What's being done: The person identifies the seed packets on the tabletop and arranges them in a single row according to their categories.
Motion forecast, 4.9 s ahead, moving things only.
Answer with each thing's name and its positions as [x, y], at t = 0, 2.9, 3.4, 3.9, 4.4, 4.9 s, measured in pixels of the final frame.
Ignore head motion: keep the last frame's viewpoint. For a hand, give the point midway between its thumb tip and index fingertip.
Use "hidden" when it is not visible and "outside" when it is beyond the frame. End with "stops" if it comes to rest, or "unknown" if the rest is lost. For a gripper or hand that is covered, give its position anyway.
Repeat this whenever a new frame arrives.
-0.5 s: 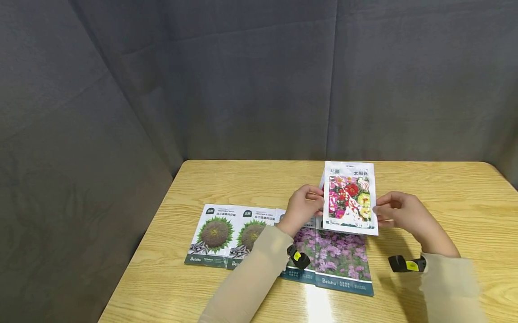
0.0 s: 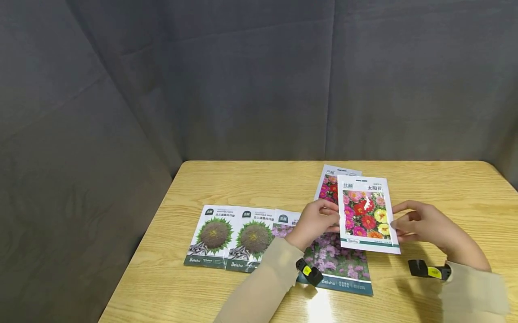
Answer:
white seed packet with multicolored flowers: [367, 214] [394, 262] stops
left hand: [337, 210] [358, 239] [359, 239] [359, 239] [347, 218] [318, 195]

